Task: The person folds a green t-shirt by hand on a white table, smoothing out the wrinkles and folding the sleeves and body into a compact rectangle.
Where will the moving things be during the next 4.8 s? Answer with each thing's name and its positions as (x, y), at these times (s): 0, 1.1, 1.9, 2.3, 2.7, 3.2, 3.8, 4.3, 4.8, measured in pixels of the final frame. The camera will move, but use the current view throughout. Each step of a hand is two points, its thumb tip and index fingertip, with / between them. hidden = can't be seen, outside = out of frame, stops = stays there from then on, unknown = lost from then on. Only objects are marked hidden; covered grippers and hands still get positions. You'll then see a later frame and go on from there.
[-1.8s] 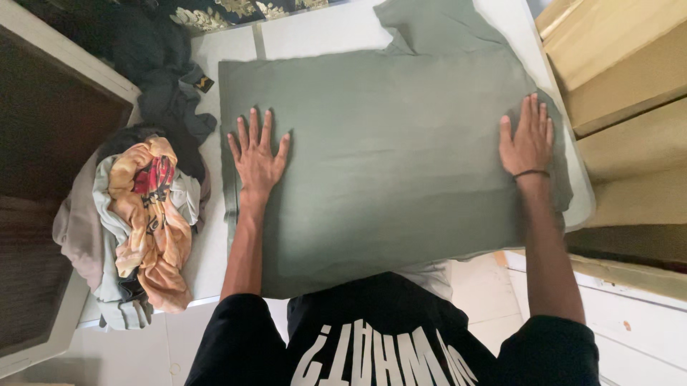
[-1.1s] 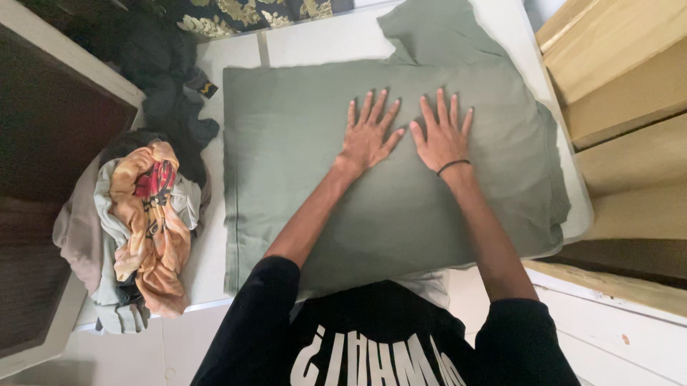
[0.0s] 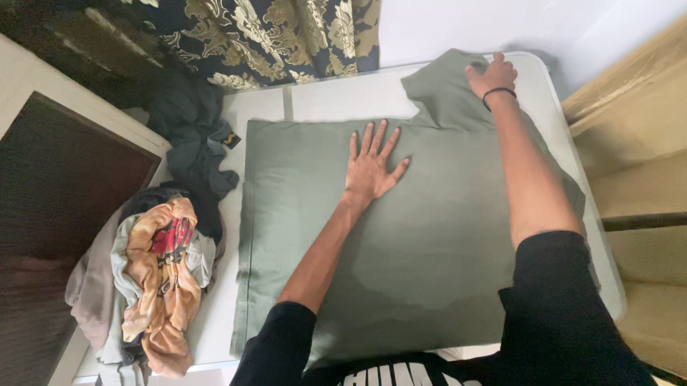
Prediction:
left hand: (407, 162)/(396, 129) (406, 167)/(398, 129) (441, 161)/(444, 131) (444, 171)/(445, 141) (381, 165)/(374, 134) (289, 143)/(274, 120) (448, 170)/(446, 139) (448, 170)/(447, 138) (440, 166)/(435, 133)
right hand: (467, 71)/(498, 54) (493, 196)/(495, 185) (476, 162)/(491, 134) (469, 159)/(491, 133) (456, 168)/(476, 140) (459, 169)/(479, 141) (460, 168)/(483, 140) (459, 178)/(485, 154) (456, 205)/(490, 179)

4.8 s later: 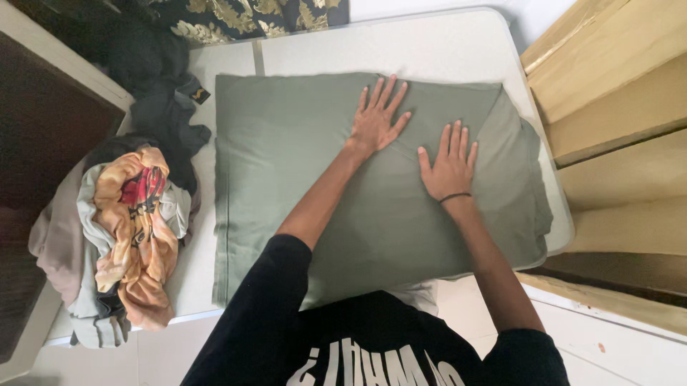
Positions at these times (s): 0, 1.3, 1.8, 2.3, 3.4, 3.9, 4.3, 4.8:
green t-shirt: (380, 182) (373, 174) (365, 151) (367, 147) (364, 142) (364, 142) (364, 142) (337, 150)
left hand: (407, 116)/(402, 85) (279, 112)/(260, 83) (270, 82)/(252, 54) (271, 77)/(252, 51) (272, 186)/(256, 158) (242, 227)/(217, 201) (225, 271)/(194, 254) (209, 271)/(193, 268)
right hand: (422, 152)/(452, 126) (427, 107)/(446, 81) unknown

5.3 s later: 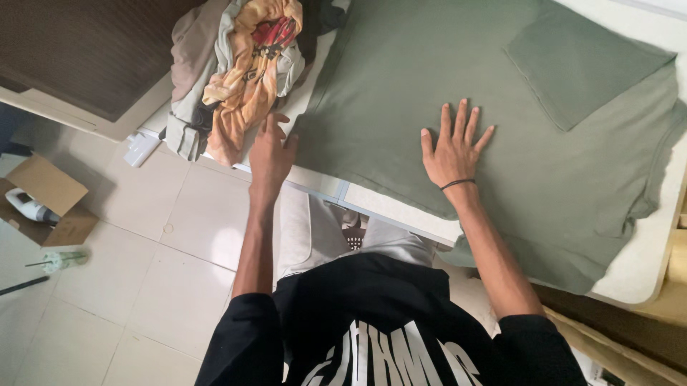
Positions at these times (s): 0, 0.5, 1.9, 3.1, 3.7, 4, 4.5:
green t-shirt: (485, 86) (499, 94) (512, 113) (540, 122) (540, 122) (540, 122) (521, 121)
left hand: (296, 138)/(284, 120) (399, 127)/(396, 92) (438, 148)/(440, 114) (531, 262)/(562, 237) (479, 261)/(537, 261) (482, 250)/(528, 273) (485, 279)/(510, 286)
right hand: (425, 133)/(449, 106) (430, 137)/(453, 110) (663, 222)/outside (575, 209)/(601, 188) (626, 251)/(664, 244) (604, 283)/(662, 297) (585, 291)/(579, 289)

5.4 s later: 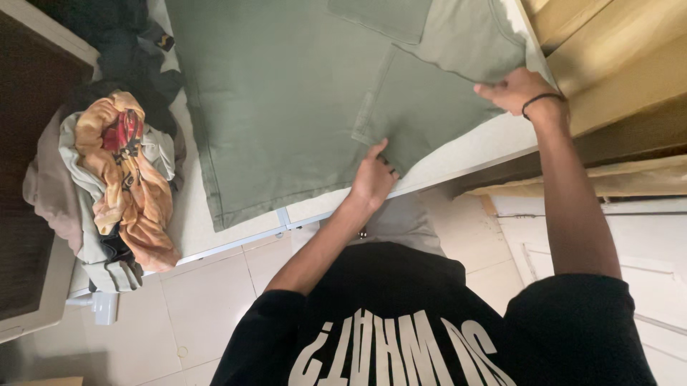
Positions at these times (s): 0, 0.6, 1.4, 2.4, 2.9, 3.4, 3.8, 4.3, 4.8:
green t-shirt: (349, 66) (347, 61) (340, 56) stops
left hand: (383, 143)/(391, 140) (376, 153)/(354, 132) (428, 147)/(409, 101) (390, 151)/(375, 115) (263, 167)/(233, 146) (327, 130)/(313, 98) (235, 132)/(210, 110) (298, 96)/(278, 68) (229, 103)/(201, 84)
right hand: (477, 91)/(502, 104) (494, 90)/(502, 67) (462, 90)/(471, 59) (416, 102)/(417, 70) (415, 102)/(416, 69) (342, 117)/(337, 86) (344, 115)/(341, 83) (400, 79)/(409, 45) (460, 57)/(485, 29)

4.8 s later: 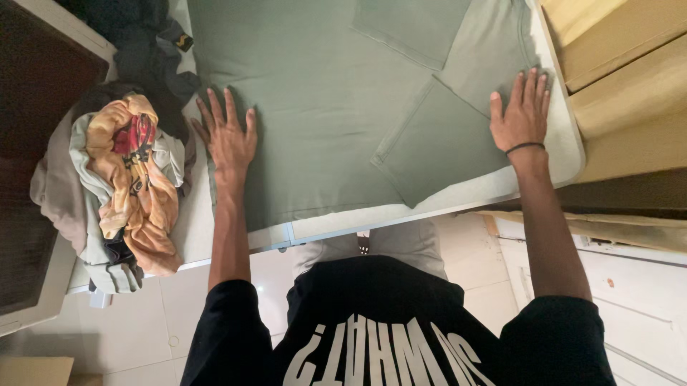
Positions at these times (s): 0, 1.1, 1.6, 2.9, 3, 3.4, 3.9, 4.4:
left hand: (251, 113)/(225, 90) (385, 152)/(372, 114) (252, 150)/(225, 123) (293, 160)/(270, 130) (329, 163)/(312, 130) (423, 180)/(416, 138) (400, 172)/(387, 130) (257, 175)/(235, 146)
right hand: (493, 97)/(521, 72) (430, 133)/(442, 100) (428, 129)/(441, 97) (462, 129)/(476, 98) (462, 130)/(476, 100) (482, 128)/(507, 101) (446, 119)/(462, 88) (446, 119)/(464, 87)

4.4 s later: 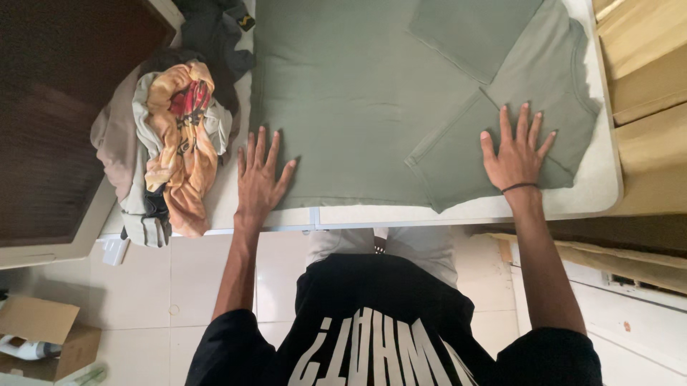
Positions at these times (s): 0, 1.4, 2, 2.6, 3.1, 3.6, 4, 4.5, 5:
green t-shirt: (419, 80) (418, 62) (409, 52) (425, 61) stops
left hand: (294, 164)/(278, 133) (255, 108)/(250, 102) (246, 102)/(239, 80) (323, 119)/(320, 93) (310, 103)/(310, 94) (299, 121)/(284, 89) (334, 122)/(328, 91) (422, 134)/(430, 104) (423, 135)/(431, 107)
right hand: (484, 137)/(506, 109) (506, 126)/(504, 120) (507, 120)/(509, 115) (449, 116)/(454, 109) (455, 103)/(460, 94) (480, 118)/(487, 90) (445, 122)/(450, 94) (455, 122)/(460, 97) (512, 117)/(525, 89)

